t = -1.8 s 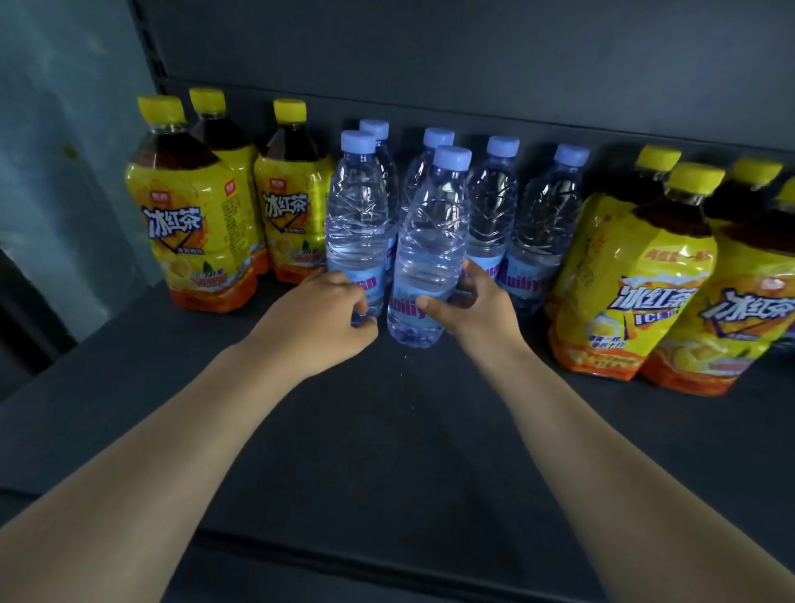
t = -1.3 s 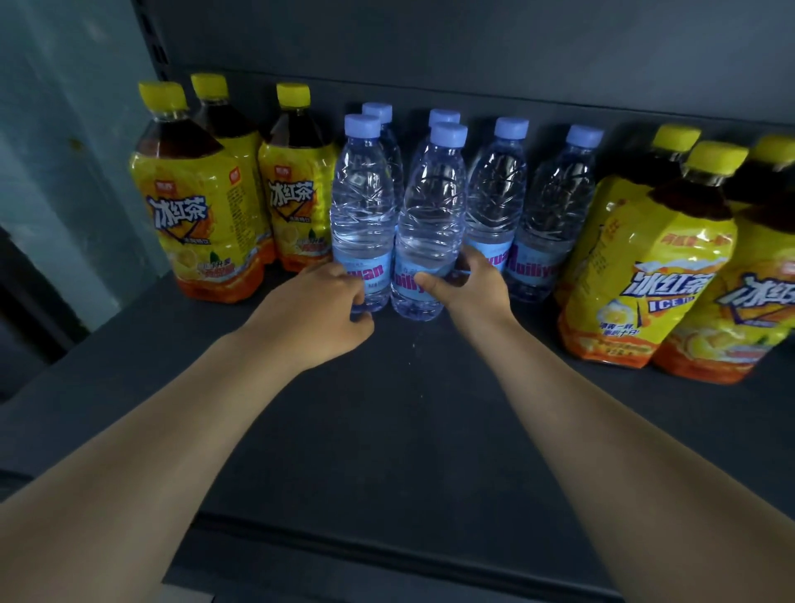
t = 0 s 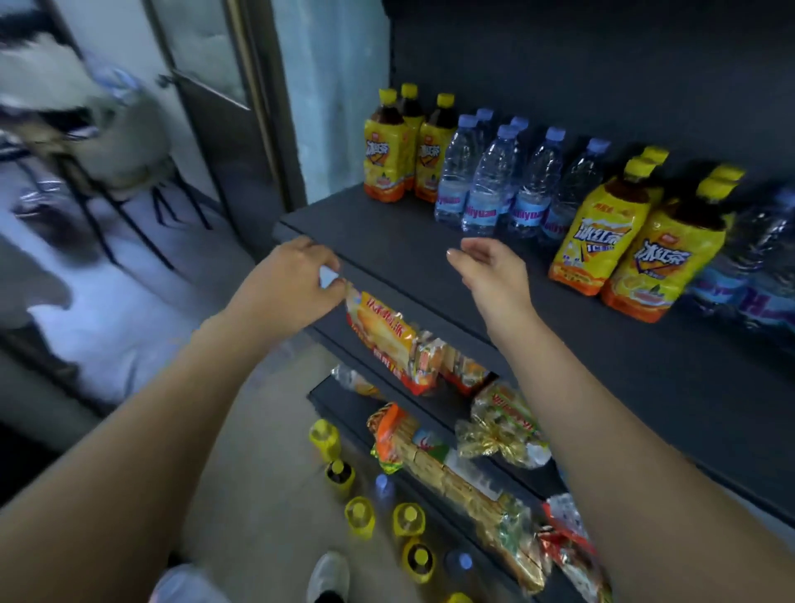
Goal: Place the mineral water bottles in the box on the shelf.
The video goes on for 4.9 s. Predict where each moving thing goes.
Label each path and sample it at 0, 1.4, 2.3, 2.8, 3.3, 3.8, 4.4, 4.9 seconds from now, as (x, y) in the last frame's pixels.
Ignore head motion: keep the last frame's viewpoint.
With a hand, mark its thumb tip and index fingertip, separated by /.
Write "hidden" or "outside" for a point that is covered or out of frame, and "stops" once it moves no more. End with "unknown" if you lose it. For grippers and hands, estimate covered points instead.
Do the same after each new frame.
left hand: (353, 274)/(334, 267) outside outside outside outside outside outside outside/(13, 531)
right hand: (448, 248)/(458, 240) outside outside outside outside outside (78, 541)/(80, 518) unknown

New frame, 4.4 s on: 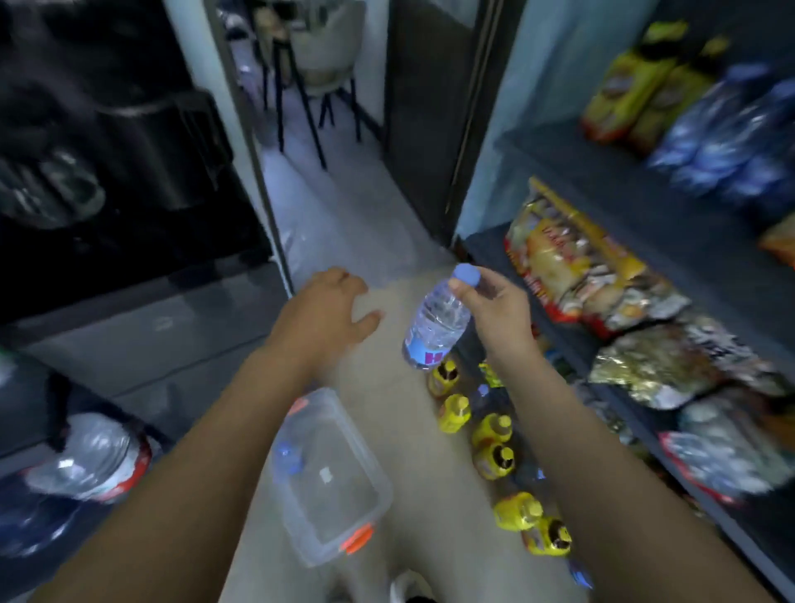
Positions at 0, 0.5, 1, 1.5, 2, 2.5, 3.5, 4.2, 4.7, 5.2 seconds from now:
small water bottle with blue cap: (440, 320) outside outside outside outside (756, 167) (754, 175) (760, 165) (758, 160) (759, 157)
left hand: (382, 308)/(364, 284) (664, 246)/(637, 197) outside outside (757, 186)/(748, 175) (688, 197)/(686, 189) (668, 224)/(664, 204) stops
right hand: (448, 285)/(452, 273) outside outside outside outside outside (709, 205)/(755, 195) (719, 200)/(746, 198) (711, 193)/(746, 200) (711, 199)/(735, 205)

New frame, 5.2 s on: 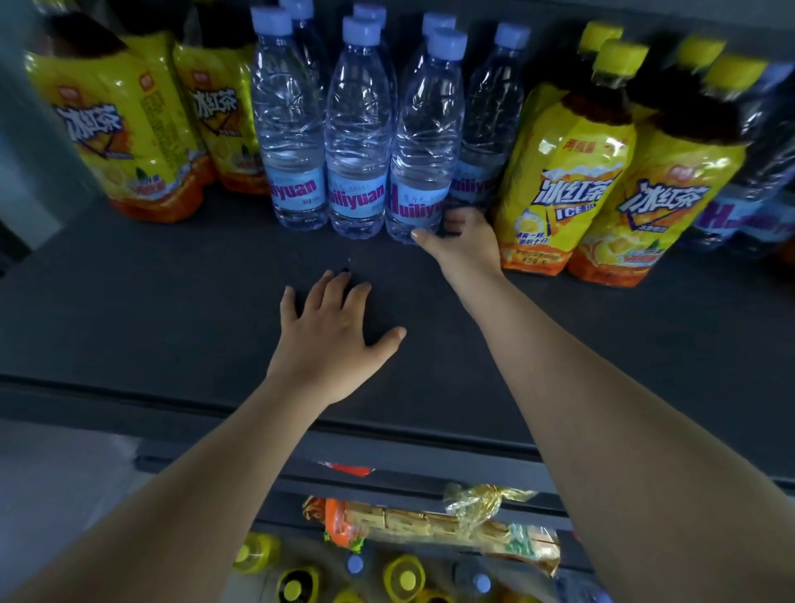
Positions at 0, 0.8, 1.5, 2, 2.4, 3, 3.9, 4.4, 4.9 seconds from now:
left hand: (399, 323)/(366, 276) (171, 409)/(156, 357) unknown
right hand: (415, 228)/(444, 213) (459, 215)/(467, 185) unknown

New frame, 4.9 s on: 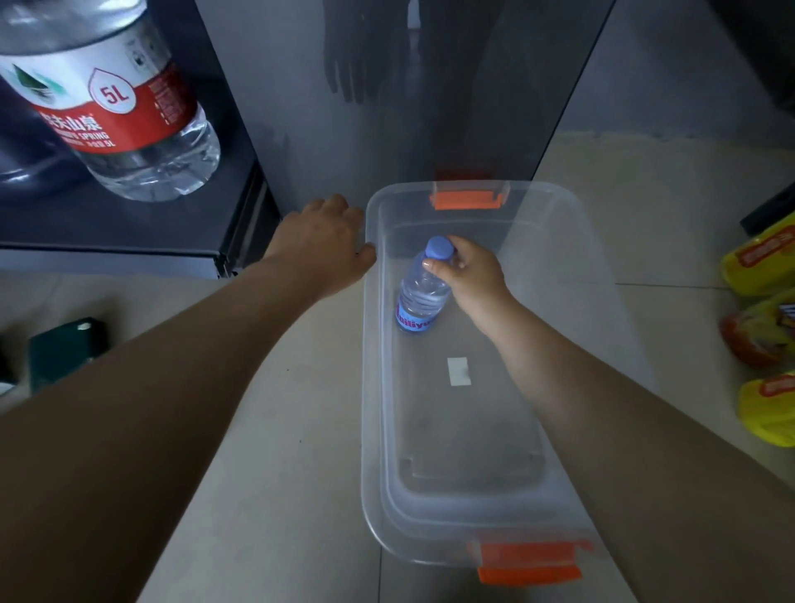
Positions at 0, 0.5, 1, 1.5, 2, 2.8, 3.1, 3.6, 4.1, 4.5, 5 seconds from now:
small water bottle with blue cap: (425, 287) (581, 235) hidden hidden hidden hidden hidden hidden hidden hidden hidden
left hand: (371, 238)/(353, 218) (475, 132)/(433, 105) unknown
right hand: (426, 263)/(429, 248) (590, 188)/(597, 168) unknown

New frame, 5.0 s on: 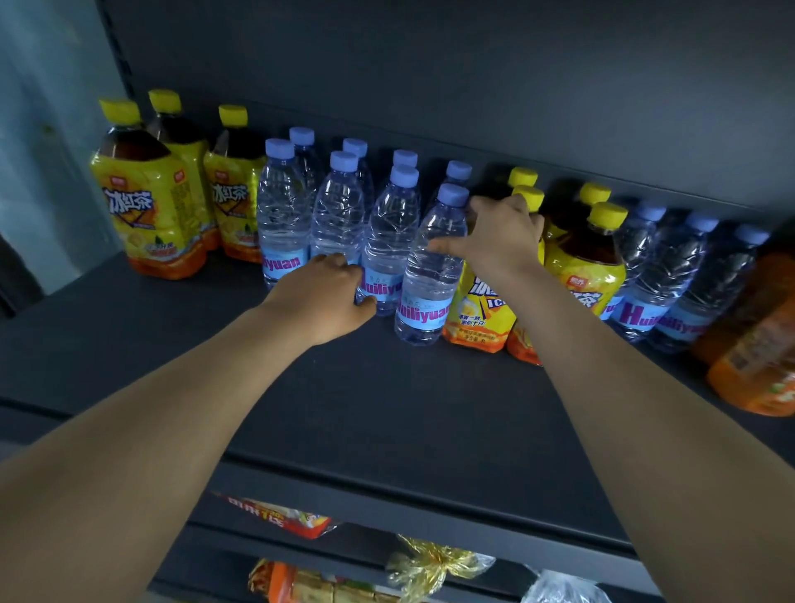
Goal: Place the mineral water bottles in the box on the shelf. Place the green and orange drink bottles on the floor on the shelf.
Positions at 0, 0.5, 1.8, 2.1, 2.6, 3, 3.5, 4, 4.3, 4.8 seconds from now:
left hand: (376, 295)/(357, 275) (374, 299)/(356, 276) (364, 313)/(347, 291) (367, 310)/(347, 292) (438, 344)/(407, 306) outside/(690, 471) unknown
right hand: (425, 235)/(464, 219) (430, 230)/(473, 214) (429, 257)/(475, 194) (436, 269)/(473, 213) (587, 314)/(586, 302) outside unknown

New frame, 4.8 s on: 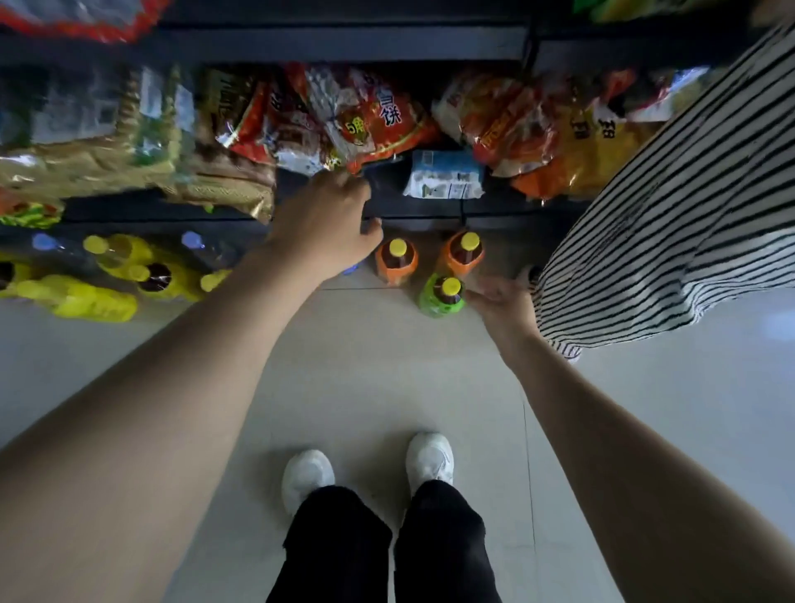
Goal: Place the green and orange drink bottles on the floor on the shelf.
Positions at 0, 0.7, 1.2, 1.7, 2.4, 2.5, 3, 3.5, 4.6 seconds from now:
green tea bottle with yellow cap: (441, 296) (437, 293) (444, 311) (410, 251) hidden hidden hidden hidden hidden
left hand: (375, 213)/(358, 187) (385, 235)/(376, 217) (363, 232)/(351, 211) unknown
right hand: (460, 292)/(472, 281) (437, 283)/(445, 275) (449, 293)/(456, 282) (431, 76)/(458, 63) unknown

